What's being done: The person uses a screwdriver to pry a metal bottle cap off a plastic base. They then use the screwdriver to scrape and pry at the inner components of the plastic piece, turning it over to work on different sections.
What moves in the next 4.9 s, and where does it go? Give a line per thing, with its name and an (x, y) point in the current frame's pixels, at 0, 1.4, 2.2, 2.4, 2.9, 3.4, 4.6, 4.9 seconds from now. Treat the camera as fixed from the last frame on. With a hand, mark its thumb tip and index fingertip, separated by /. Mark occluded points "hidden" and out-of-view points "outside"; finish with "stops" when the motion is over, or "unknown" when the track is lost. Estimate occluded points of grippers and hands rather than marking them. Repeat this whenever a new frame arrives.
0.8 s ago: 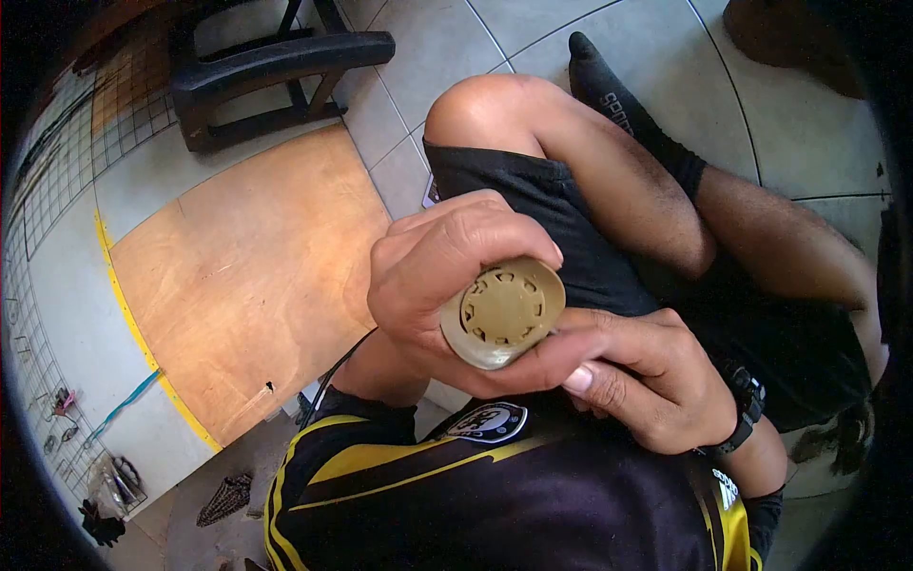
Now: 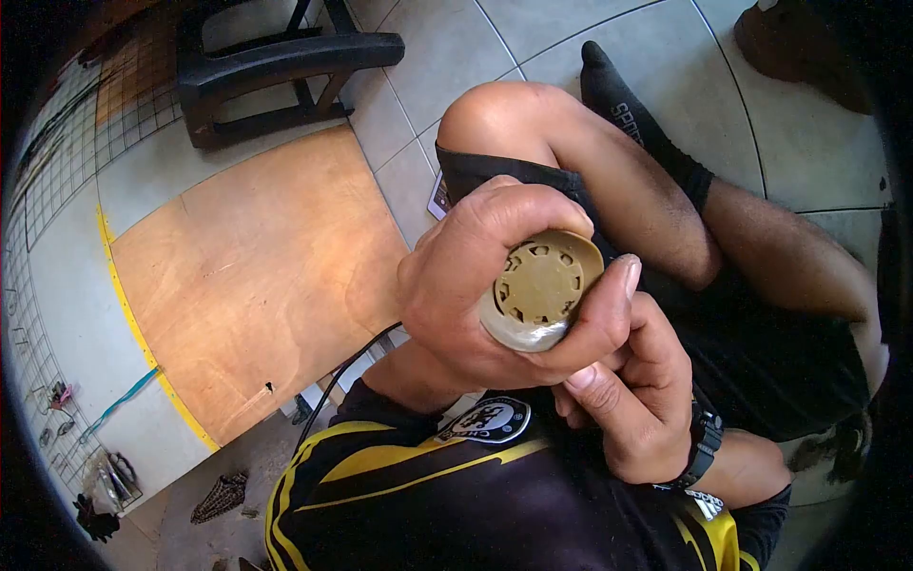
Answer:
olive round plastic piece: (539, 288) (520, 316) (513, 323) (516, 319) (522, 329) (510, 363) (516, 347) (506, 353)
metal-shaft screwdriver: hidden hidden hidden hidden (591, 364) (577, 390) hidden hidden
left hand: (617, 269)/(571, 215) (580, 340)/(581, 279) (576, 307)/(567, 278) (580, 301)/(565, 274) (586, 402)/(595, 289) (562, 390)/(581, 339) (582, 349)/(580, 306) (569, 321)/(565, 309)
right hand: (568, 369)/(568, 315) (573, 385)/(554, 343) (555, 382)/(548, 352) (557, 378)/(548, 350) (580, 393)/(567, 358) (576, 416)/(553, 383) (569, 391)/(555, 362) (553, 387)/(545, 355)

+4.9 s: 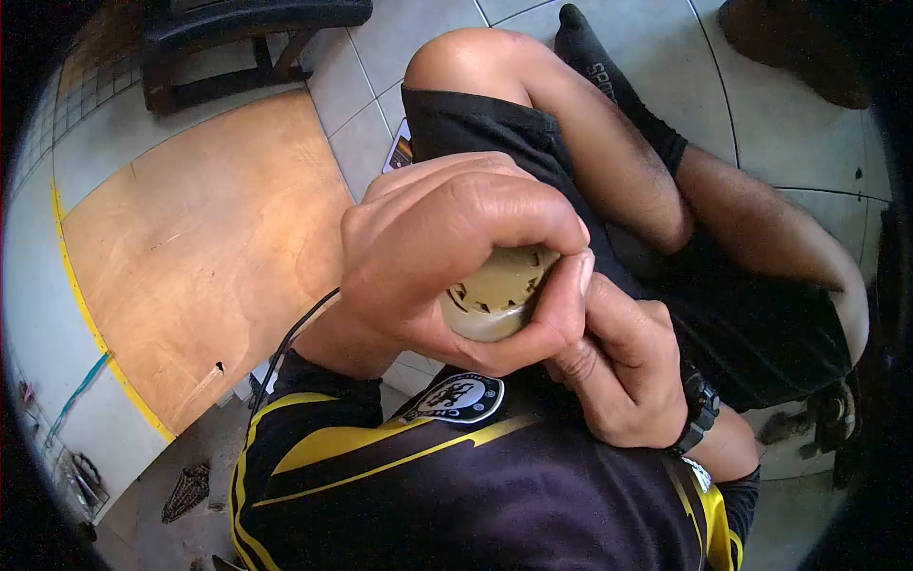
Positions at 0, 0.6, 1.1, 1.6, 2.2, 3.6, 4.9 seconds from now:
olive round plastic piece: (495, 290) (496, 231) (537, 237) (557, 287) (569, 289) (538, 215) (452, 198)
metal-shaft screwdriver: hidden hidden (599, 286) (614, 311) (630, 307) (601, 254) hidden
left hand: (566, 255)/(574, 226) (592, 260)/(533, 138) (615, 322)/(603, 198) (599, 315)/(604, 274) (604, 321)/(614, 290) (589, 300)/(605, 192) (522, 169)/(478, 111)
right hand: (541, 341)/(531, 302) (544, 320)/(549, 307) (611, 316)/(587, 277) (626, 341)/(602, 312) (641, 342)/(615, 315) (618, 283)/(594, 253) (528, 280)/(521, 245)

